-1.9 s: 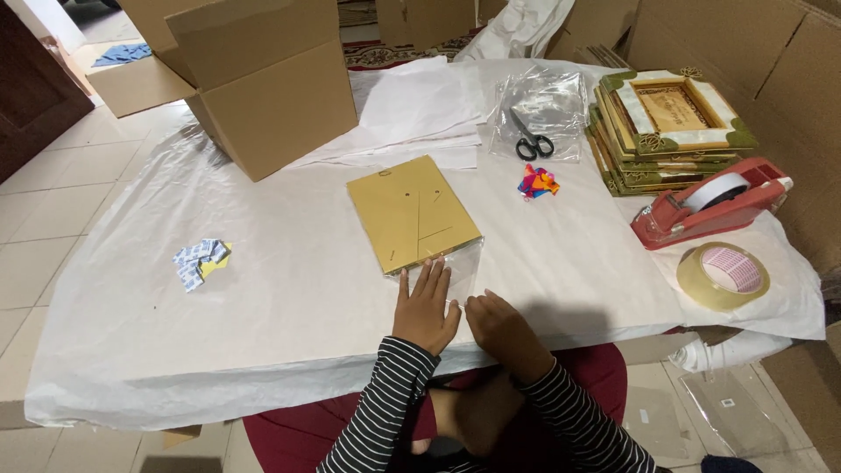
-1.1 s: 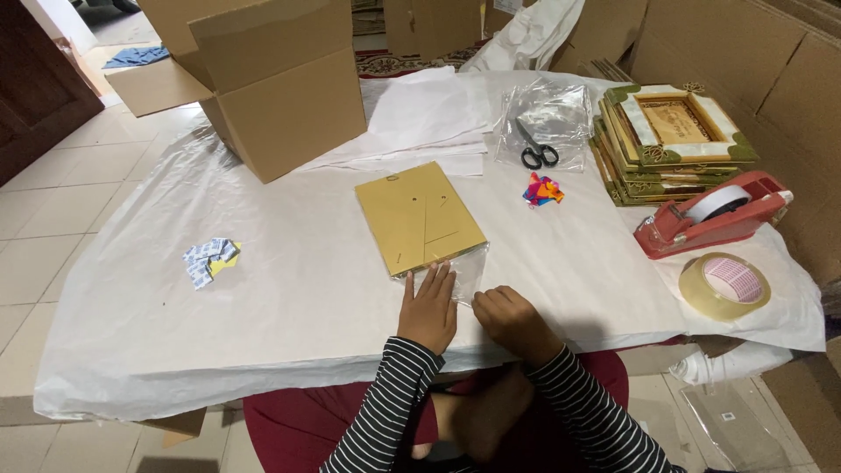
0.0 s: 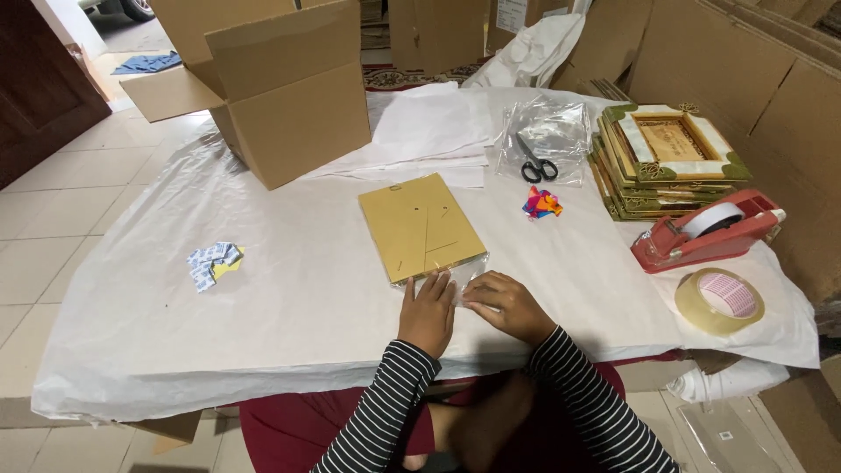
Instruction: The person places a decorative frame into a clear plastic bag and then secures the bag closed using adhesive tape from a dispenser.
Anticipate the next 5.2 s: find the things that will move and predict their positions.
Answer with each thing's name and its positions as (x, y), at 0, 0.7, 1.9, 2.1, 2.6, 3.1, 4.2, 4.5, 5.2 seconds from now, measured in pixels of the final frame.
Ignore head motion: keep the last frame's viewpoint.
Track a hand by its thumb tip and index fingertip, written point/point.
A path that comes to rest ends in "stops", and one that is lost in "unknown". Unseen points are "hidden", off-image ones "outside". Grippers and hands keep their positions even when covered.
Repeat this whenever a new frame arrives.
clear plastic bag: (439, 264) (435, 254) (438, 255) (440, 254) (439, 252) (439, 250) (435, 246) (434, 245) (427, 247)
left hand: (454, 302)/(455, 285) (439, 274)/(439, 279) (433, 265)/(434, 265) (434, 262)/(432, 268) (431, 261)/(423, 271) (426, 260)/(420, 267) (424, 256)/(423, 251) (421, 256)/(419, 249) (416, 256)/(416, 246)
right hand: (464, 303)/(463, 301) (451, 259)/(448, 257) (472, 259)/(471, 253) (472, 255)/(470, 251) (474, 258)/(474, 251) (475, 262)/(475, 253) (475, 251)/(473, 246) (475, 253)/(473, 246) (407, 229)/(404, 228)

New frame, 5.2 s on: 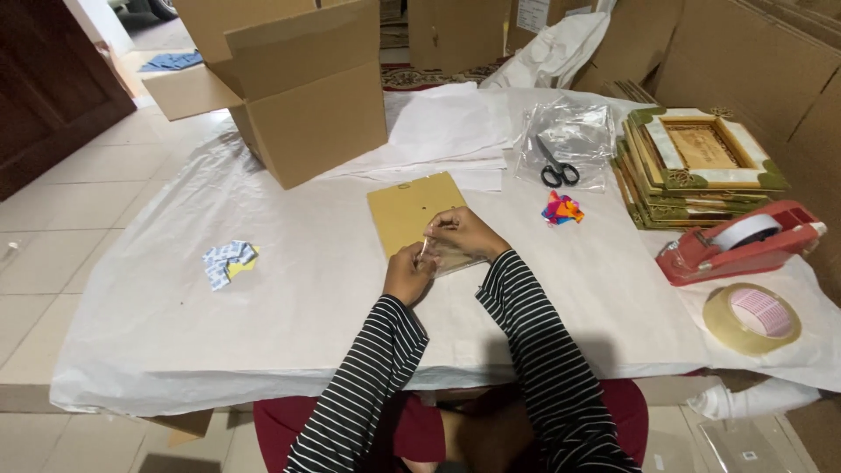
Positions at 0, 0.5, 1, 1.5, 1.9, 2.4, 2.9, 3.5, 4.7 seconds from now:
left hand: (434, 262)/(434, 252) (423, 249)/(425, 245) (425, 248)/(429, 241) (427, 248)/(431, 241) (424, 251)/(424, 240) (423, 252)/(426, 242) (409, 276)/(399, 263) (412, 279)/(408, 277) (409, 279)/(406, 278)
right hand: (426, 235)/(423, 233) (425, 228)/(423, 227) (436, 226)/(434, 219) (432, 223)/(428, 219) (434, 221)/(432, 219) (431, 223)/(429, 219) (437, 219)/(437, 207) stops

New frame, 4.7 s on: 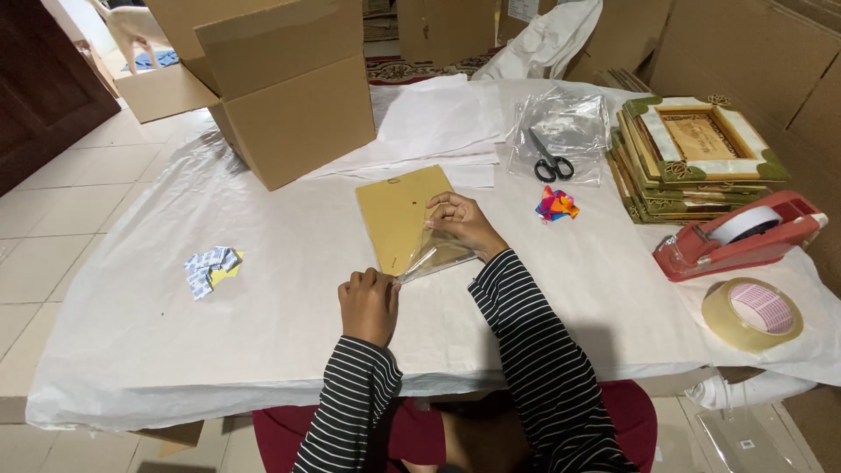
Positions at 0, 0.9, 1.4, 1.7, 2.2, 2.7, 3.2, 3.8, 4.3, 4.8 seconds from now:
left hand: (396, 286)/(393, 285) (393, 283)/(393, 282) (391, 282)/(387, 283) (398, 286)/(390, 273) (391, 272)/(390, 270) (404, 254)/(397, 249) (429, 230)/(427, 228) (428, 228)/(427, 227) (431, 228)/(429, 225) (427, 226)/(427, 215)

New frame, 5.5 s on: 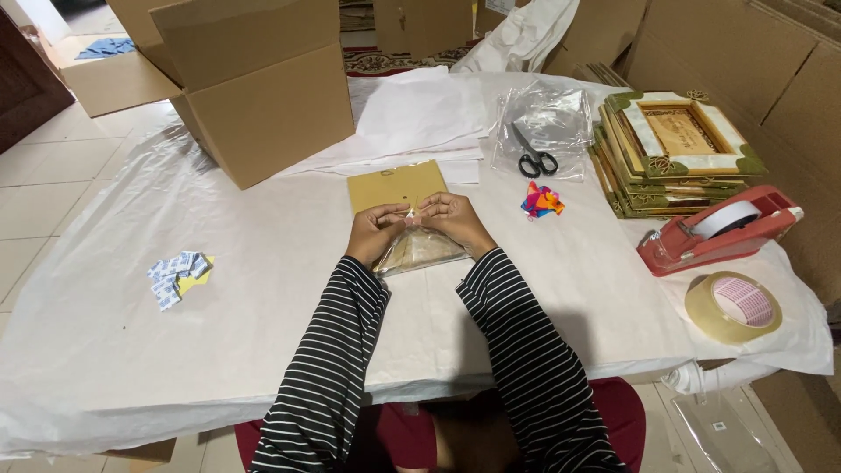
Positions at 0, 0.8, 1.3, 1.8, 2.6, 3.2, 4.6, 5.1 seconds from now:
left hand: (409, 225)/(409, 204) (409, 224)/(408, 201) (416, 241)/(417, 218) (418, 243)/(420, 224) (418, 241)/(420, 223) (418, 241)/(420, 219) (415, 238)/(415, 215) (415, 238)/(416, 213)

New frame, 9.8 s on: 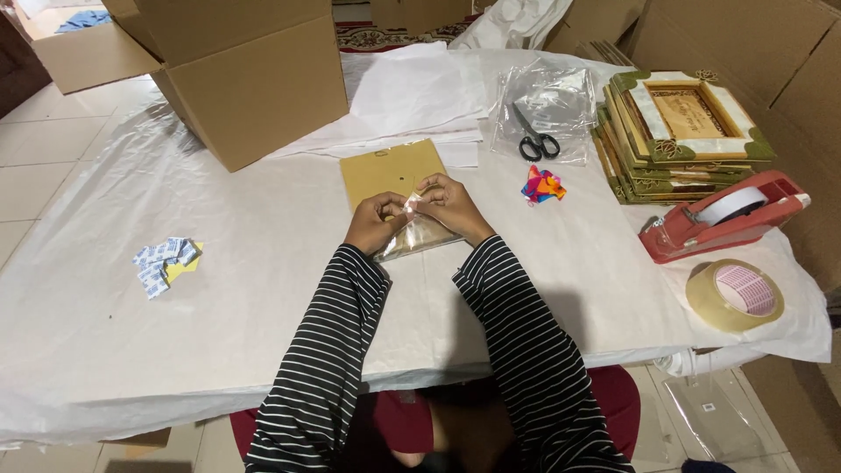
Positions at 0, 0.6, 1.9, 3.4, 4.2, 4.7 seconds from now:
left hand: (409, 218)/(410, 204) (404, 212)/(407, 199) (408, 217)/(410, 208) (408, 207)/(392, 190) (404, 219)/(405, 200) (405, 219)/(399, 193)
right hand: (412, 207)/(417, 189) (416, 209)/(418, 186) (417, 206)/(419, 182) (423, 196)/(423, 177) (418, 205)/(417, 188) (427, 212)/(432, 202)

